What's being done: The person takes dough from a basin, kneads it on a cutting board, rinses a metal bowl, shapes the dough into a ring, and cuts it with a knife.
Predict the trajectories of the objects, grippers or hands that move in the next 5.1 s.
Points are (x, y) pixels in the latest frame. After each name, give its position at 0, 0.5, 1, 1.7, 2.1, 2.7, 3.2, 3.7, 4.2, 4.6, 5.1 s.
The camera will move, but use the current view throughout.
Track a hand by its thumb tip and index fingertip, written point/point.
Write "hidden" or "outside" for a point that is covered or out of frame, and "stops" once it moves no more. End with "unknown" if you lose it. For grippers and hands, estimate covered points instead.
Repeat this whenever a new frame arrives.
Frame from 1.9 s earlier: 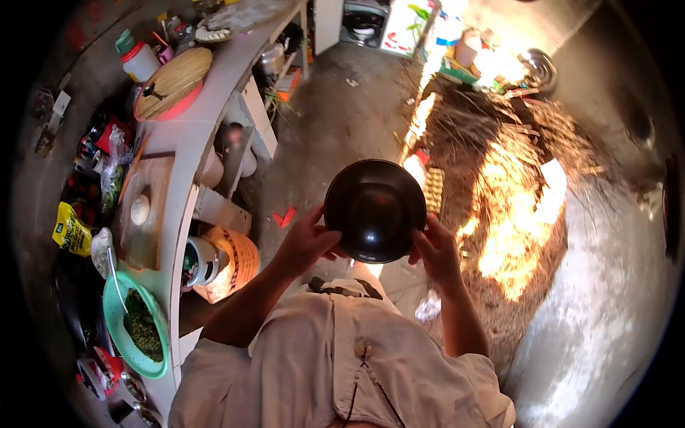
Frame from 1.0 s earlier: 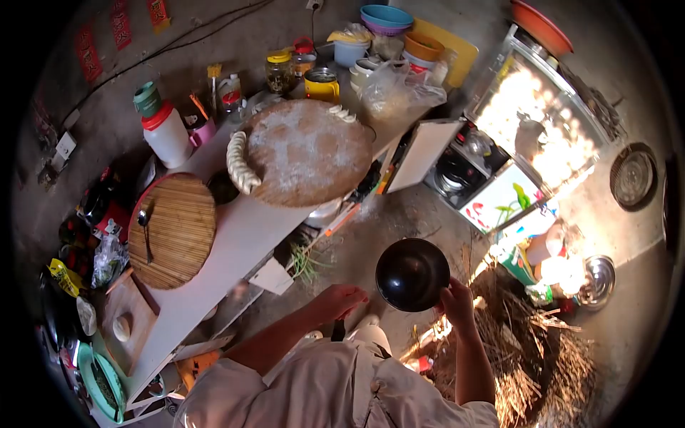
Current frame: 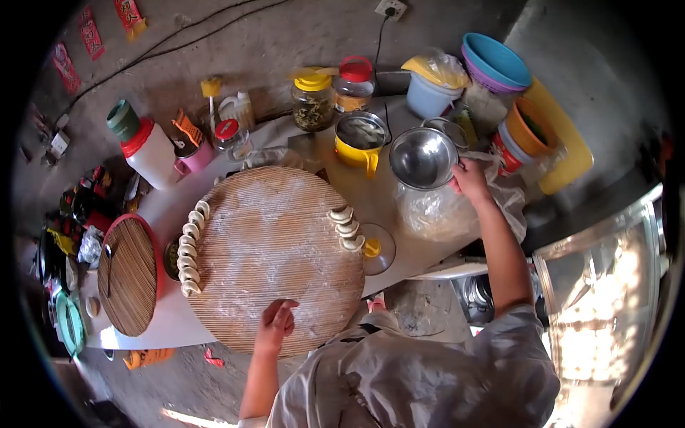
stainless steel bowl: (424, 158) (386, 120) (374, 106) (379, 107) (386, 117) (370, 187) (364, 192) (359, 211) hidden hidden hidden
left hand: (287, 304)/(296, 307) (326, 301)/(336, 298) unknown
right hand: (451, 165)/(450, 170) (405, 114)/(408, 118) (389, 97)/(393, 96) (397, 92)/(399, 92) (413, 115)/(414, 121) (389, 201)/(389, 205) (379, 206)/(382, 203) (380, 225)/(386, 235) outside/(226, 427) (160, 408)/(168, 405) (98, 347)/(101, 347)

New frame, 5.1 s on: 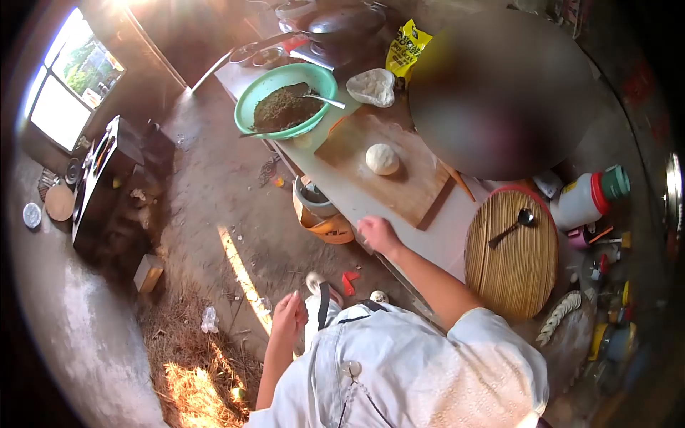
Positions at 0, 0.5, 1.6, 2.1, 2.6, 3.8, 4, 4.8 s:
lump of white dough: (382, 159) (380, 161) (376, 156) (376, 156) (378, 165) (339, 147) stops
left hand: (297, 290)/(299, 301) (303, 168)/(306, 178) (327, 161)/(328, 169) (347, 150)/(349, 153) (381, 164)/(374, 160) (331, 140)/(343, 147) stops
right hand: (363, 221)/(364, 223) (381, 154)/(392, 148) (365, 96)/(368, 94) (385, 97)/(387, 100) (393, 125)/(388, 122) (378, 146)/(383, 133) (377, 164)/(380, 154) (383, 172)/(389, 154)

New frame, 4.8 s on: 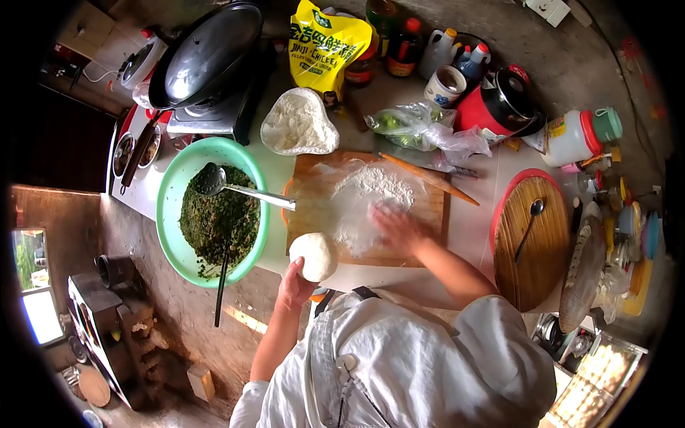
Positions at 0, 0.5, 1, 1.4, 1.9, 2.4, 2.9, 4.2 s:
lump of white dough: (314, 257) (314, 254) (327, 245) (344, 243) (356, 246) (364, 237) (357, 233) (363, 237)
left hand: (299, 258)/(314, 244) (302, 255)/(313, 241) (317, 245)/(322, 229) (336, 247)/(340, 227) (356, 251)/(353, 223) (355, 241)/(350, 223) (357, 234)/(349, 208) (355, 247)/(352, 225)
right hand: (375, 238)/(370, 212) (359, 234)/(354, 210) (371, 216)/(370, 208) (376, 214)/(375, 209) (361, 244)/(363, 212) (375, 231)/(375, 211) (367, 234)/(368, 211) (369, 228)/(370, 196)

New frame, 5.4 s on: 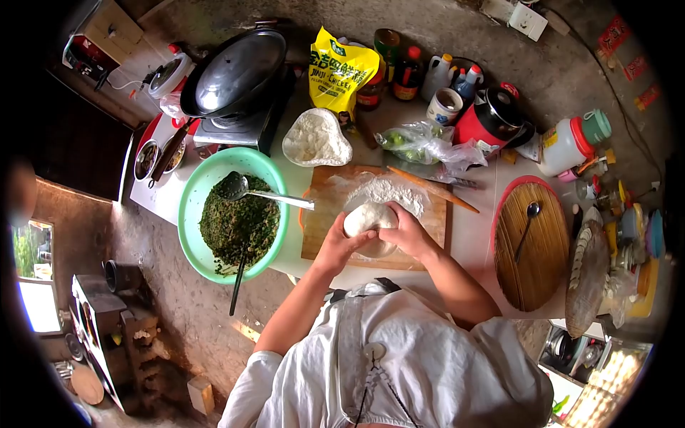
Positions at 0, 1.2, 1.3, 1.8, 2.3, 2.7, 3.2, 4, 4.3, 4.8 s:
lump of white dough: (371, 228) (359, 225) (363, 221) (372, 226) (361, 234) (360, 231) (358, 230) (359, 222) (370, 216) (374, 216)
left hand: (371, 234)/(364, 212) (357, 233)/(362, 210) (356, 225)/(356, 205) (362, 232)/(363, 216) (358, 235)/(353, 230) (356, 232)/(351, 230) (350, 233)/(351, 228) (352, 223)/(359, 212) (365, 219)/(366, 205) (362, 222)/(362, 203)
right hand: (379, 232)/(376, 210) (385, 222)/(380, 186) (372, 234)/(367, 210) (383, 222)/(384, 204) (357, 188)/(359, 182) (319, 156)/(323, 147) (357, 217)/(357, 216) (383, 208)/(382, 209) (373, 220)/(376, 204) (384, 211)/(385, 190)

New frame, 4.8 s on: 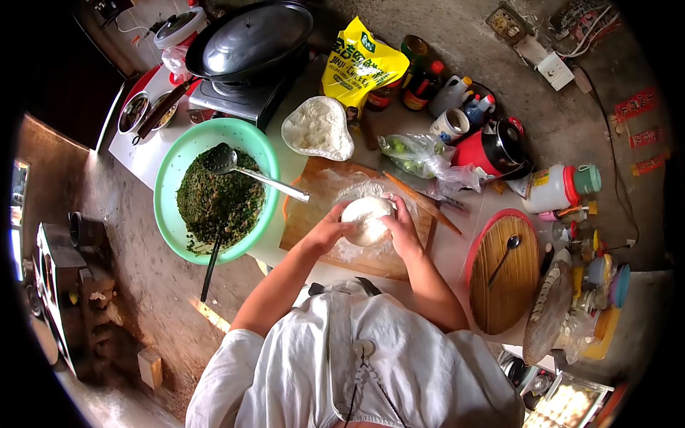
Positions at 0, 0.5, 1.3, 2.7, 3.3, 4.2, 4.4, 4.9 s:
left hand: (355, 225)/(357, 205) (367, 221)/(362, 200) (363, 215)/(364, 196) (358, 204)/(354, 185) (349, 206)/(356, 196) (360, 195)/(365, 201) (355, 194)/(370, 207) (379, 233)/(379, 218)
right hand: (381, 218)/(384, 197) (375, 223)/(377, 202) (373, 221)/(374, 207) (374, 221)/(369, 211) (386, 219)/(376, 214) (360, 249)/(360, 232) (370, 249)/(361, 234) (376, 199)/(372, 201)

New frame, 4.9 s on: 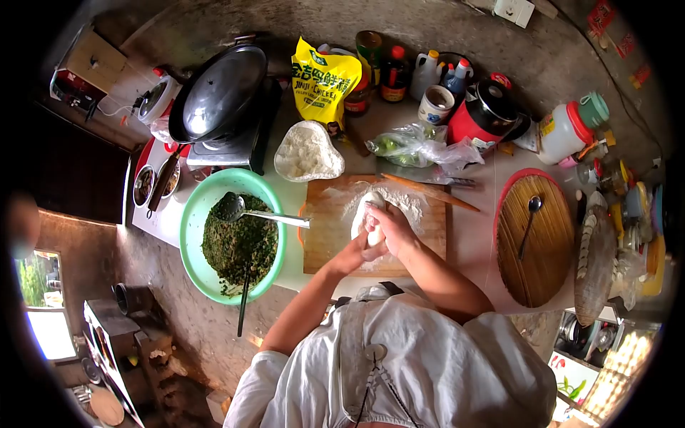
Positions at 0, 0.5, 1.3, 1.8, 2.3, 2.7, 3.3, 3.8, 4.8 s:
lump of white dough: (370, 218) (358, 212) (345, 217) (349, 225) (365, 225) (347, 236) (357, 229) (369, 227) (365, 217)
left hand: (379, 238)/(381, 223) (365, 213)/(375, 201) (328, 211)/(355, 203) (354, 206)/(360, 210) (379, 245)/(374, 253) (319, 213)/(370, 203) (356, 220)/(377, 207) (365, 207)/(373, 207) (352, 217)/(382, 201)
right hand: (368, 207)/(366, 209) (393, 188)/(380, 190) (350, 222)/(357, 218) (371, 240)/(359, 238) (359, 195)/(361, 203) (344, 227)/(348, 224) (378, 191)/(372, 188) (366, 239)/(363, 236) (361, 207)/(376, 190)

